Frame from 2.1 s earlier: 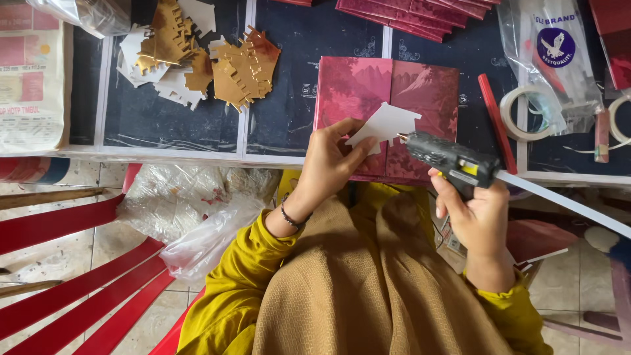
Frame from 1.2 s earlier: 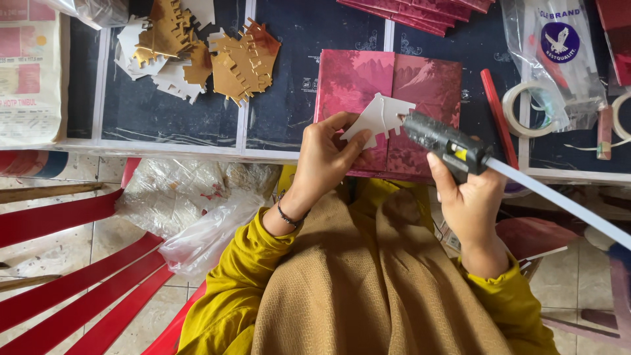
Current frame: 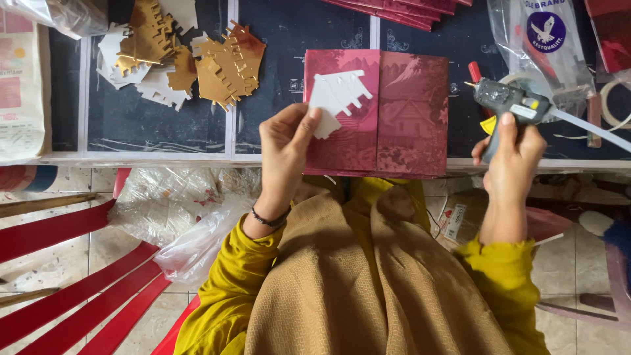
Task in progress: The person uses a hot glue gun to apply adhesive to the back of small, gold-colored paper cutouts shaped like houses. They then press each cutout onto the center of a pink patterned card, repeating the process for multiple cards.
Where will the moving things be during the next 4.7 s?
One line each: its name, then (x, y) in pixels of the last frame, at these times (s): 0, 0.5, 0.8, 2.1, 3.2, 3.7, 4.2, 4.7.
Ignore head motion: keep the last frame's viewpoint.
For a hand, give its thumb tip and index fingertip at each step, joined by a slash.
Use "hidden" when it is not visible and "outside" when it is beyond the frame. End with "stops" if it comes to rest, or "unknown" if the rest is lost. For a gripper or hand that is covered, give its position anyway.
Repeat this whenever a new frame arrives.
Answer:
black hot glue gun: (510, 105) (477, 107) stops
gold house cutout with white back: (337, 96) (362, 102) (391, 102) (382, 108) (377, 109) (383, 107) (388, 111) (382, 96)
pink patterned card: (376, 112) (376, 112) (376, 112) (376, 112) (376, 112) (376, 112) (376, 112) (385, 100)
left hand: (317, 111)/(325, 116) (363, 130)/(359, 138) (392, 129)/(389, 144) (356, 126)/(355, 98) (358, 124)/(353, 104) (386, 158)/(379, 102) (384, 176)/(381, 105) (299, 82)/(303, 77)
right hand: (508, 114)/(499, 124) (448, 137)/(457, 129) (394, 133)/(399, 140) (401, 114)/(406, 103) (396, 117)/(397, 99) (395, 115)/(388, 107) (405, 130)/(395, 110) (453, 138)/(453, 143)

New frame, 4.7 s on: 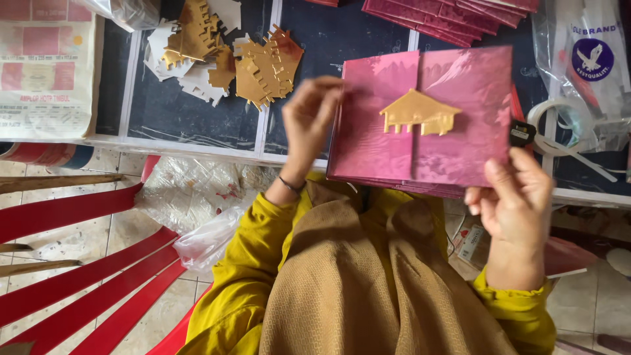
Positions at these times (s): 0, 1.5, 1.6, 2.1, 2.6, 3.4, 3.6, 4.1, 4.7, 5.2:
black hot glue gun: (522, 134) (532, 173) (506, 176) (457, 167) (464, 163) (527, 155) (524, 128) (508, 127) stops
gold house cutout with white back: hidden (398, 120) (407, 126) (406, 131) (404, 125) (395, 114) (374, 103) (420, 120) (426, 118) (412, 127)
left hand: (339, 91)/(343, 87) (382, 132)/(380, 127) (391, 138)/(389, 133) (394, 143)/(395, 134) (391, 139)/(392, 133) (379, 130)/(373, 132) (366, 124)/(348, 132) (417, 149)/(405, 151) (360, 122)/(367, 113) (391, 135)/(385, 113)
right hand: (488, 162)/(488, 167) (498, 188)/(501, 178) (480, 188)/(479, 184) (445, 172)/(455, 182) (454, 162)/(459, 178) (508, 164)/(499, 173) (530, 134)/(514, 140) (412, 167)/(428, 155) (446, 128)/(451, 120) (433, 132)/(434, 122)

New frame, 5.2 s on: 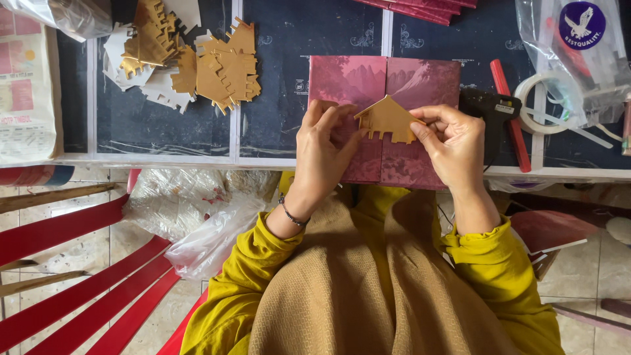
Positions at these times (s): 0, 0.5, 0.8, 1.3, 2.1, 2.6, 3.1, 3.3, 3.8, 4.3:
black hot glue gun: (492, 109) (492, 109) (492, 109) (492, 109) (492, 109) (492, 109) (492, 109) (486, 111) (486, 112) (506, 116)
gold house cutout with white back: (225, 75) (225, 75) (225, 75) (225, 75) (225, 75) (225, 75) (230, 80) (212, 81) (188, 80) (209, 90)
left hand: (364, 132)/(355, 109) (361, 135)/(354, 117) (360, 134)/(354, 118) (396, 180)/(383, 111) (304, 113)/(316, 107) (225, 79)/(198, 63) (254, 85)/(224, 54) (253, 96)/(237, 74) (233, 109)/(209, 96) (229, 96)/(202, 70)
right hand: (410, 123)/(412, 112) (401, 125)/(403, 109) (400, 126)/(401, 112) (402, 129)/(398, 116) (458, 149)/(456, 138) outside (481, 156)/(499, 148) (471, 138)/(499, 130) (478, 133)/(503, 127) (491, 141)/(494, 136)

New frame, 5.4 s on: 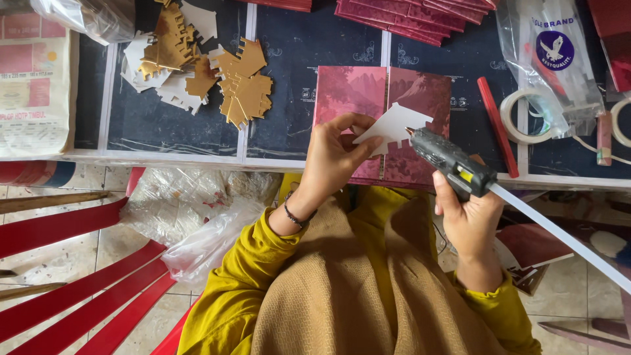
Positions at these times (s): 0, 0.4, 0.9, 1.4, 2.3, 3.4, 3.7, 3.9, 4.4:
black hot glue gun: (454, 164) (434, 157) (440, 147) (449, 147) (487, 122) stops
gold house cutout with white back: (394, 124) (382, 122) (377, 120) (378, 118) (359, 106) (393, 115) (390, 117) (391, 115) (385, 116)
left hand: (379, 140)/(373, 124) (375, 135)/(369, 121) (369, 136)/(364, 122) (366, 135)/(362, 123) (365, 134)/(362, 111) (356, 146)/(355, 139) (356, 137)/(352, 116) (363, 136)/(360, 112) (363, 135)/(360, 118)
right hand: (438, 170)/(439, 172) (424, 168)/(427, 180) (428, 157)/(430, 172) (434, 154)/(434, 174) (487, 140)/(497, 128) (408, 126)/(413, 116) (405, 128)/(408, 117) (404, 129)/(407, 118) (403, 128)/(402, 116)

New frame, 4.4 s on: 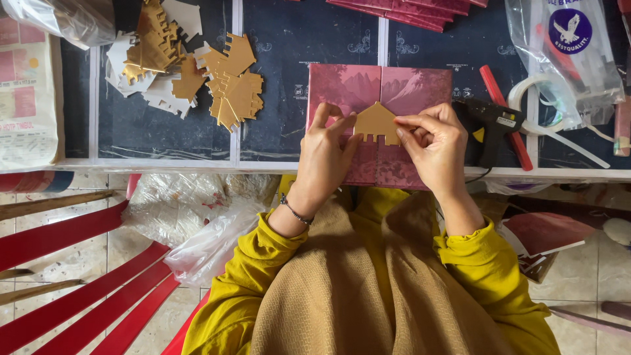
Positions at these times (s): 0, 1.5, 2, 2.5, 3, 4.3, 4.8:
black hot glue gun: (494, 121) (494, 121) (494, 121) (494, 121) hidden (491, 120) (550, 162)
gold house cutout with white back: (379, 123) (382, 125) (383, 121) (382, 123) (439, 49) hidden hidden
gold house cutout with white back: (241, 96) (241, 96) (241, 96) (241, 96) (242, 93) (238, 90) (353, 105)
pink patterned card: (379, 125) (379, 125) (381, 125) (381, 125) (440, 48) hidden hidden
left hand: (359, 137)/(355, 119) (354, 141)/(370, 115) (347, 127)/(350, 99) (345, 123)/(348, 95) (237, 98)/(233, 82) (286, 78)/(283, 76) (350, 135)/(341, 107)
right hand: (401, 128)/(400, 116) (420, 145)/(403, 126) (437, 133)/(455, 114) (434, 132)/(452, 112) (522, 84)/(546, 56) (481, 141)/(493, 141) (510, 179)/(511, 159)

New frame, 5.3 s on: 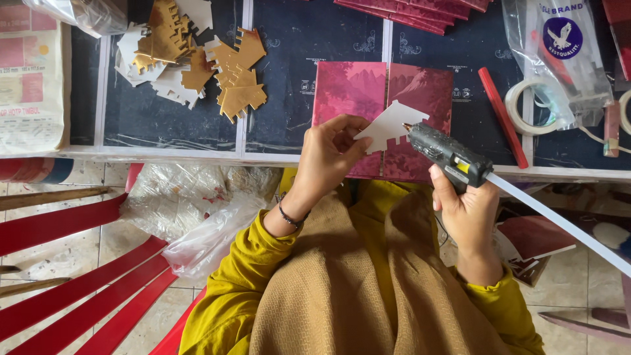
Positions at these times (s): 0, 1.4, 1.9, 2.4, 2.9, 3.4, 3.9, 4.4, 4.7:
black hot glue gun: (452, 158) (455, 141) (510, 122) (486, 110) stops
gold house cutout with white back: (390, 125) (382, 118) (362, 101) (373, 102) (404, 101) (386, 119) (383, 120) (381, 121) (388, 120)
left hand: (373, 144)/(369, 129) (359, 136)/(356, 122) (348, 123)/(336, 123) (372, 137)/(359, 134) (366, 126)/(370, 114) (355, 121)/(354, 110) (362, 134)/(357, 117) (363, 135)/(359, 116) (390, 181)/(382, 119)
right hand: (433, 164)/(429, 174) (437, 149)/(437, 169) (501, 134)/(497, 144) (453, 135)/(469, 127) (432, 113)/(440, 113) (405, 123)/(409, 115) (399, 125)/(407, 110) (399, 128)/(401, 113) (399, 129)/(390, 120)

